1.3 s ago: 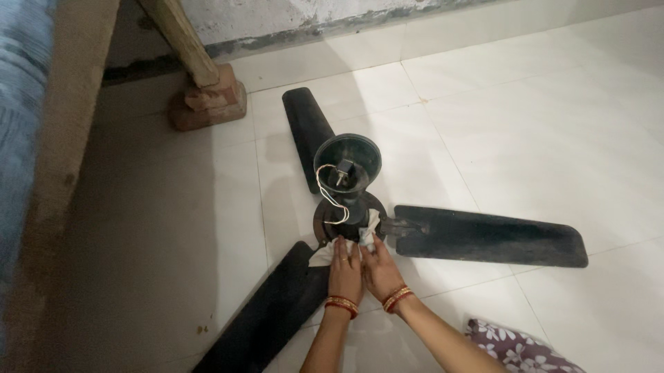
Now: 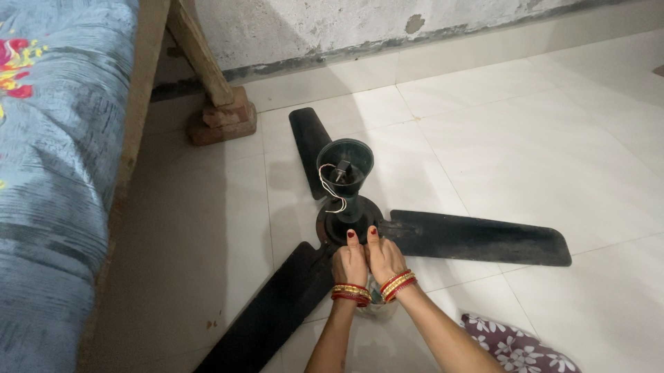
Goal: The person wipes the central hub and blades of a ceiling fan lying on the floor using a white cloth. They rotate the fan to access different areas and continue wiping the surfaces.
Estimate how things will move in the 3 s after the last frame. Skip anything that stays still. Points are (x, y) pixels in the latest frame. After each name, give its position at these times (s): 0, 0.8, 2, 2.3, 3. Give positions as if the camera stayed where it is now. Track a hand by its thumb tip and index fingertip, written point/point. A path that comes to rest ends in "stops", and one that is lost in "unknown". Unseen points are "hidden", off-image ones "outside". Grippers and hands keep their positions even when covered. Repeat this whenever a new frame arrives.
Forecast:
left hand: (350, 231)/(365, 261) (348, 234)/(363, 267) (345, 234)/(357, 270) stops

